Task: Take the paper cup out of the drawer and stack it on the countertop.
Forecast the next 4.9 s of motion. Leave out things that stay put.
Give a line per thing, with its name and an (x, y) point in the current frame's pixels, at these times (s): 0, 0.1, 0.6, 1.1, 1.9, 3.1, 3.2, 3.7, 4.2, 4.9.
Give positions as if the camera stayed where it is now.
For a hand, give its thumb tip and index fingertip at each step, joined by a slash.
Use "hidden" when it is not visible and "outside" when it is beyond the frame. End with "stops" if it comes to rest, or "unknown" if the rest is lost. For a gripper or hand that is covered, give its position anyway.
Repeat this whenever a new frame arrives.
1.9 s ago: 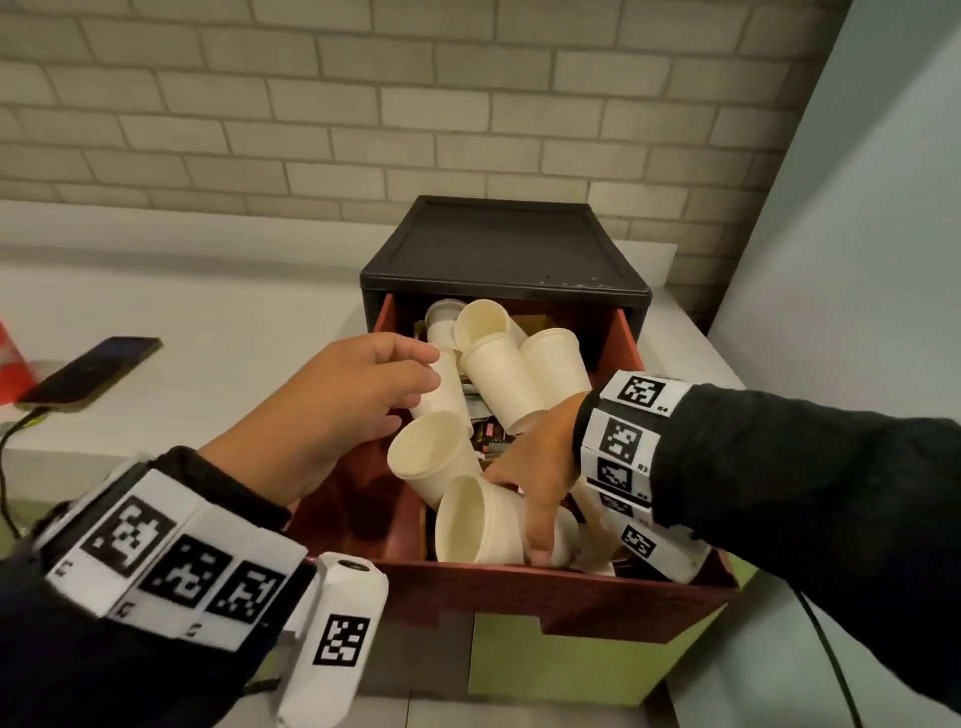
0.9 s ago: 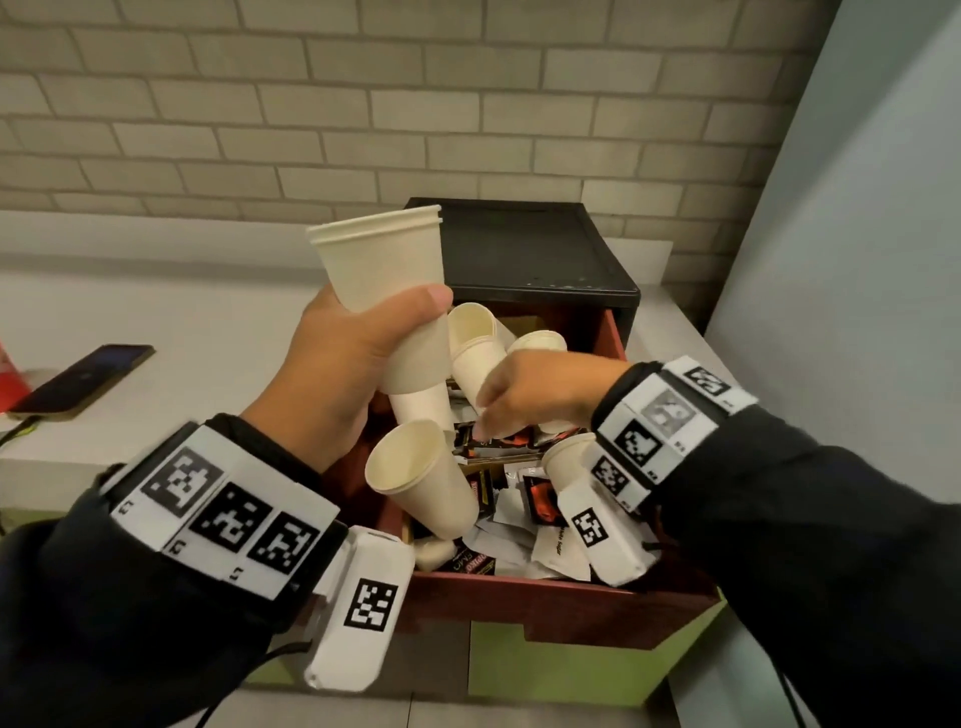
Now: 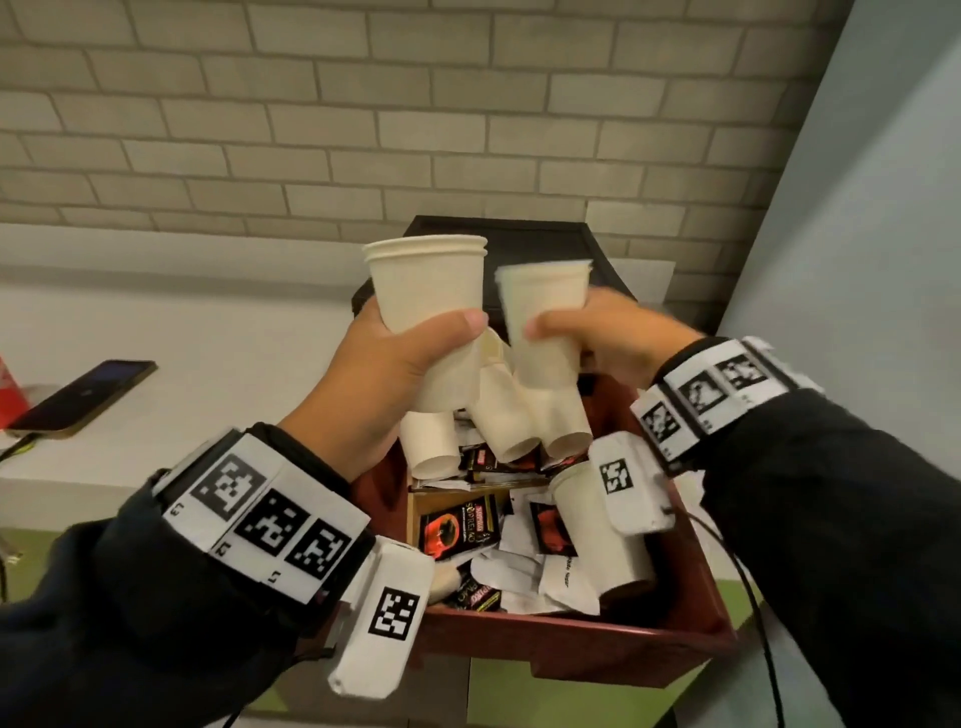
white paper cup: (431, 318) (469, 316) (602, 280) (794, 329) (815, 346) (850, 401) (830, 399) (777, 375) (807, 341) (807, 341)
white paper cup: (544, 323) (609, 234) (621, 227) (798, 300) (819, 240) (832, 390) (814, 390) (766, 372) (787, 348) (787, 348)
white paper cup: (598, 528) (598, 528) (598, 528) (598, 528) (598, 528) (598, 528) (598, 528) (599, 518) (569, 511) (654, 307)
left hand: (486, 321)/(470, 288) (520, 323)/(496, 285) (639, 305)/(576, 247) (606, 469)/(564, 485) (798, 259)/(754, 232) (627, 463)/(578, 471) (616, 489)/(554, 502) (628, 485)/(551, 526) (603, 520)/(554, 488) (574, 370)/(562, 360)
right hand: (519, 327)/(521, 304) (575, 237)/(581, 218) (586, 251)/(563, 229) (722, 333)/(735, 294) (700, 377)/(708, 320) (747, 399)/(774, 385) (735, 403)/(772, 392) (730, 420)/(742, 415) (717, 419)/(730, 424) (623, 285)/(627, 273)

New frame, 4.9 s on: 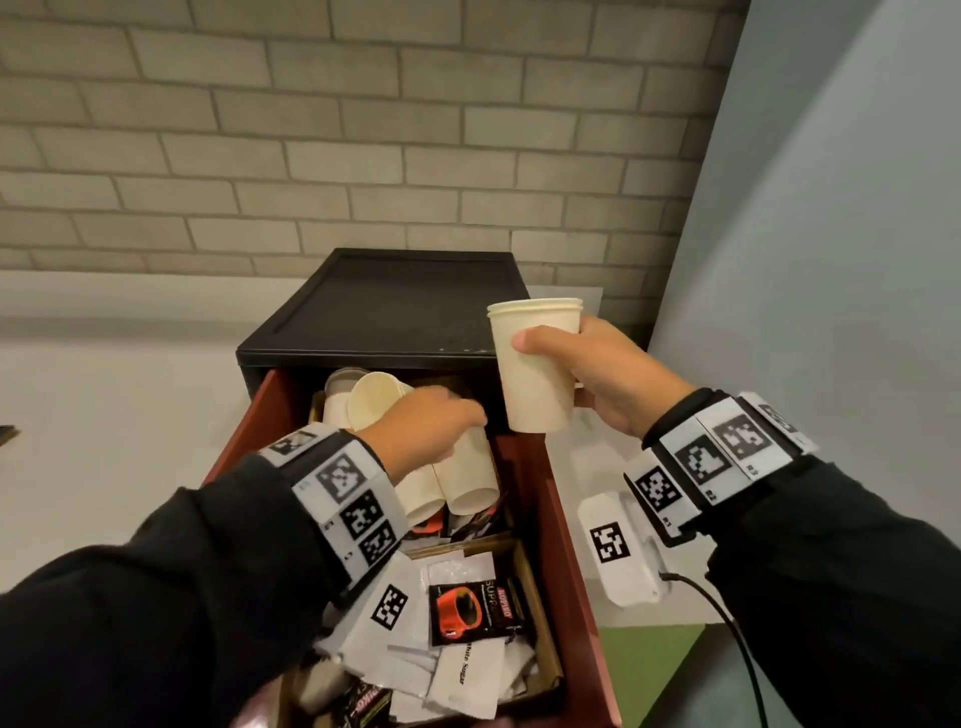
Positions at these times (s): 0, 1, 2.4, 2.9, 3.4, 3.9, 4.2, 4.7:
white paper cup: (536, 363) (536, 332) (723, 453) stops
white paper cup: (467, 468) (524, 367) (722, 455) stops
white paper cup: (419, 491) (419, 491) (407, 427) (465, 331) (491, 339) (491, 310) (470, 290) (589, 332)
white paper cup: (310, 453) (310, 453) (310, 453) (321, 481) (332, 509) (364, 420) (435, 369) (580, 354)
left hand: (474, 424)/(467, 410) (546, 396)/(512, 323) (442, 429)/(387, 410) (493, 335)/(448, 284) (371, 430)/(284, 391) (389, 463)/(370, 427) (468, 406)/(434, 348) (469, 421)/(454, 422)
right hand: (509, 337)/(518, 321) (517, 367)/(514, 315) (744, 516)/(757, 519) (542, 300)/(538, 296) (463, 320)/(489, 294) (464, 296)/(486, 265) (445, 303)/(456, 265) (550, 347)/(580, 300)

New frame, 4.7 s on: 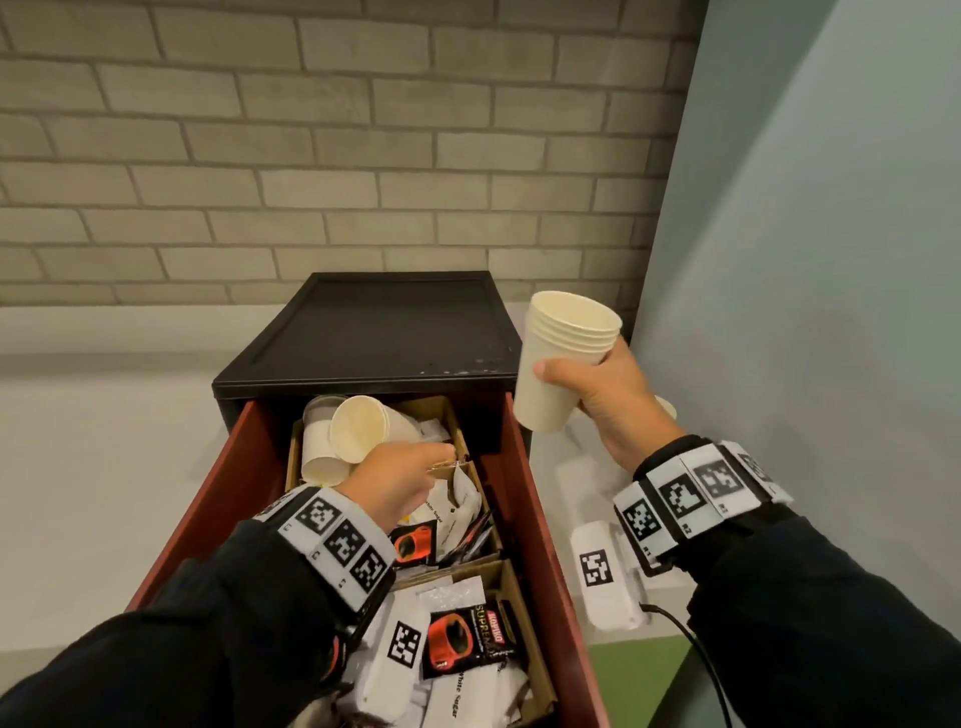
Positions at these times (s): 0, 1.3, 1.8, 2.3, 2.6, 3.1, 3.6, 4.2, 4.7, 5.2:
white paper cup: (565, 353) (558, 423) stops
white paper cup: (557, 374) (557, 432) stops
white paper cup: (374, 431) (367, 430) (437, 357) (475, 345) (466, 352) (499, 343) (489, 331) (596, 440) (577, 464) (577, 464)
white paper cup: (320, 443) (320, 443) (320, 443) (320, 405) (339, 424) (391, 441) (473, 369) (593, 457) (574, 472) (574, 472)
left hand: (452, 444)/(437, 446) (371, 403)/(353, 440) (461, 354)/(438, 339) (359, 410)/(354, 414) (362, 457)/(315, 436) (388, 478)/(380, 471) (499, 438)/(480, 373) (402, 452)/(397, 446) (339, 507)/(328, 503) (361, 491)/(339, 488)
right hand: (528, 369)/(555, 321) (562, 468)/(593, 437) (524, 343)/(522, 346) (455, 335)/(473, 315) (442, 345)/(468, 323) (474, 334)/(502, 309) (486, 345)/(499, 308) (564, 474)/(592, 425) (582, 537)/(600, 535) (466, 391)/(467, 396)

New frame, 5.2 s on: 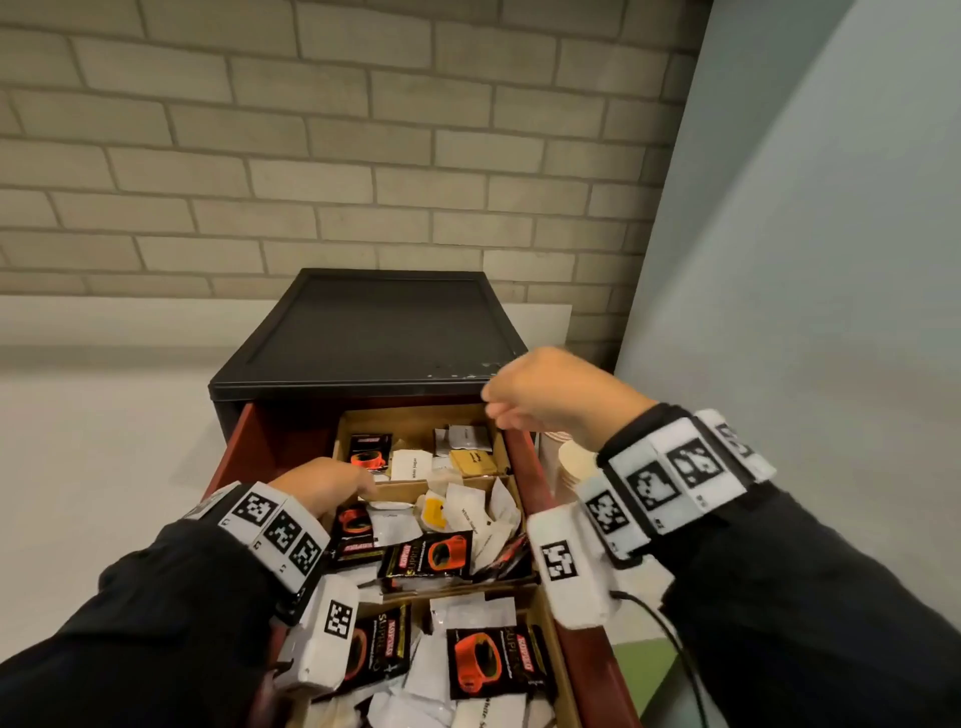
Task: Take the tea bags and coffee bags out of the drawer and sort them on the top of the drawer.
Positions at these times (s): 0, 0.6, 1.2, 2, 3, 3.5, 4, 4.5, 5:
bunch of coffee and sugar sachets: (384, 456) (384, 456) (356, 447) (345, 439) (346, 442) (347, 445) (350, 455) (354, 462) (346, 453)
yellow-brown sugar packets: (473, 462) hidden hidden hidden (389, 421) (401, 439) (413, 457) (386, 477) (354, 432)
white sugar packet: hidden hidden hidden hidden hidden (394, 415) (424, 411) (393, 413) (378, 443)
left hand: (369, 497)/(343, 494) (347, 428)/(357, 453) (343, 430)/(354, 457) (346, 425)/(348, 453) (361, 412)/(382, 432) (374, 451)/(383, 439) (383, 456)/(387, 464) (393, 438)/(403, 466) (373, 421)/(382, 445)
right hand: (483, 396)/(481, 402) (411, 449)/(418, 460) (392, 437)/(434, 444) (344, 451)/(375, 455) (353, 458)/(347, 442) (359, 427)/(355, 448) (406, 439)/(411, 416) (372, 444)/(381, 425) (381, 441)/(377, 453)

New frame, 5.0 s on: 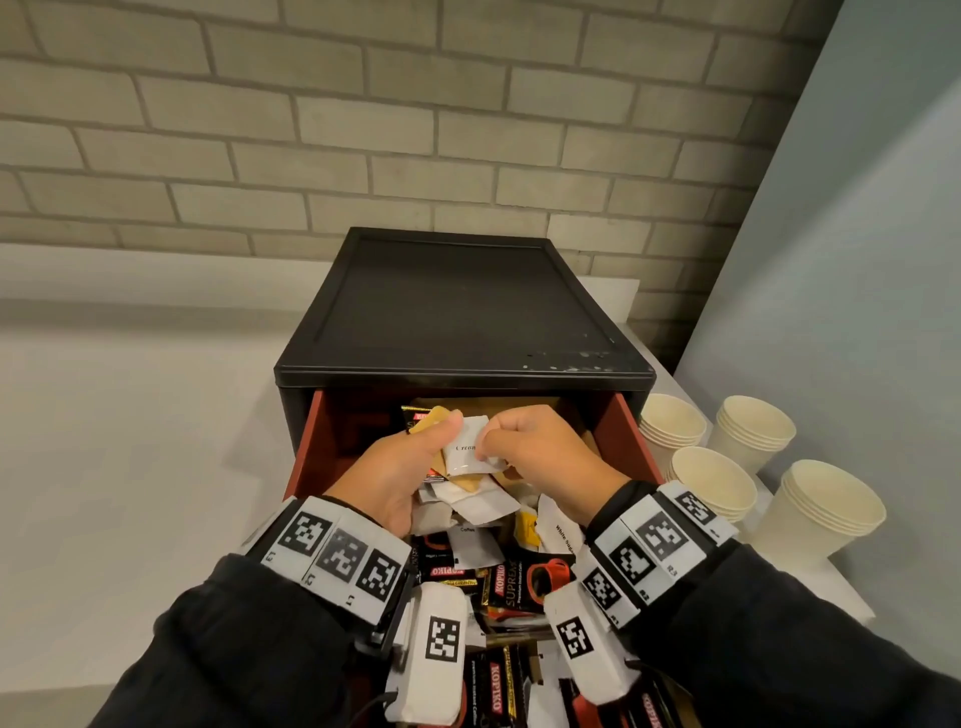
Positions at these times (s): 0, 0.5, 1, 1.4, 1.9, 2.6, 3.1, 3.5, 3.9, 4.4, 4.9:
bunch of coffee and sugar sachets: (453, 468) (384, 427) (391, 428) (405, 434) (407, 431) (399, 432) (394, 438) (392, 436) (392, 437) (436, 441) (451, 443)
white tea bags with yellow tags: hidden hidden hidden hidden (446, 489) (518, 277) (510, 320) stops
yellow-brown sugar packets: (435, 428) (369, 406) (382, 412) (396, 415) (388, 406) (391, 417) (387, 414) (379, 414) (377, 415) (426, 403) (445, 429)
white sugar packet: (470, 446) (395, 405) (397, 406) (409, 412) (414, 410) (407, 417) (409, 425) (406, 427) (405, 427) (444, 430) (472, 428)
left hand: (462, 419)/(471, 445) (384, 394)/(394, 403) (382, 393)/(390, 399) (397, 398)/(404, 409) (391, 396)/(410, 400) (392, 402)/(395, 405) (388, 404)/(393, 411) (383, 410)/(383, 411) (382, 411)/(368, 409) (423, 411)/(449, 422) (452, 409)/(462, 415)
right hand: (477, 445)/(474, 460) (438, 451)/(447, 450) (422, 501)/(420, 478) (434, 461)/(438, 462) (407, 467)/(407, 467) (507, 295)/(502, 293) (456, 454)/(451, 460) (448, 471)/(457, 478) (477, 457)/(458, 464) (426, 441)/(441, 441) (488, 415)/(480, 434)

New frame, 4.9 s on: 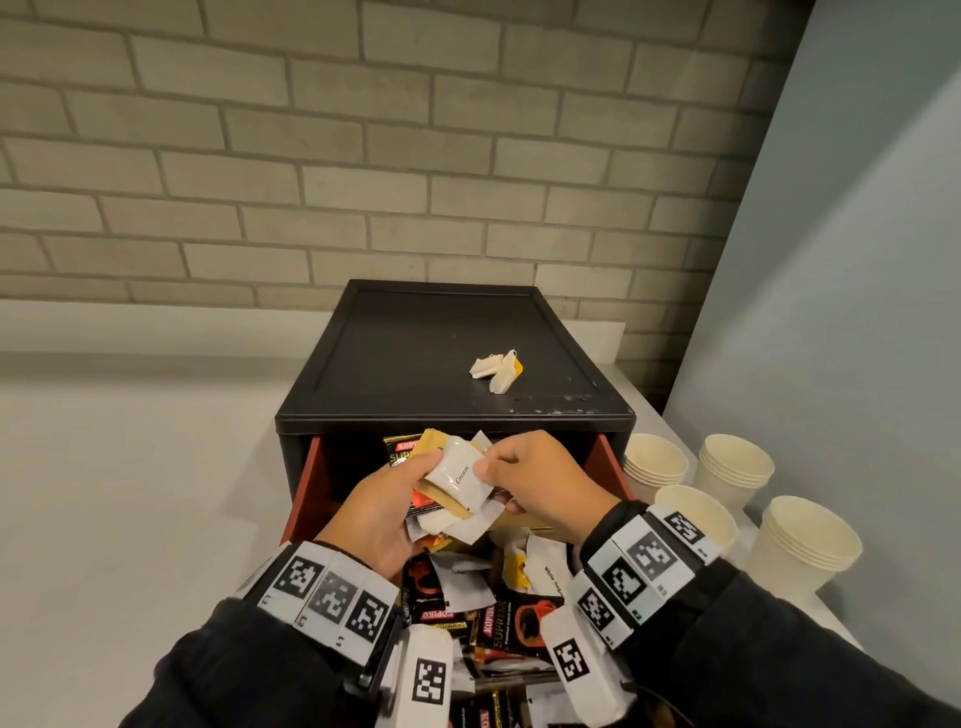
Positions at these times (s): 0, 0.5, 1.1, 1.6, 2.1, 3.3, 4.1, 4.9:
bunch of coffee and sugar sachets: (441, 486) (425, 467) (403, 443) (420, 458) (407, 451) (435, 478) (397, 458) (372, 463)
white tea bags with yellow tags: (499, 369) (499, 369) (499, 369) (499, 369) (488, 364) (517, 611) stops
yellow-brown sugar packets: (435, 473) (434, 447) (405, 430) (427, 440) (413, 434) (442, 458) (399, 434) (362, 363)
white sugar packet: (461, 471) (533, 366) (435, 401) (433, 394) (441, 406) (478, 434) (477, 372) (486, 372)
left hand: (442, 453)/(451, 458) (422, 432)/(428, 425) (394, 411)/(402, 407) (414, 420)/(436, 409) (404, 416)/(414, 404) (431, 433)/(453, 428) (392, 418)/(395, 420) (354, 433)/(368, 431)
right hand: (476, 458)/(469, 476) (560, 361)/(536, 361) (446, 394)/(426, 399) (441, 413)/(435, 421) (472, 368)/(478, 345) (455, 424)/(443, 394) (473, 359)/(468, 345) (371, 382)/(369, 360)

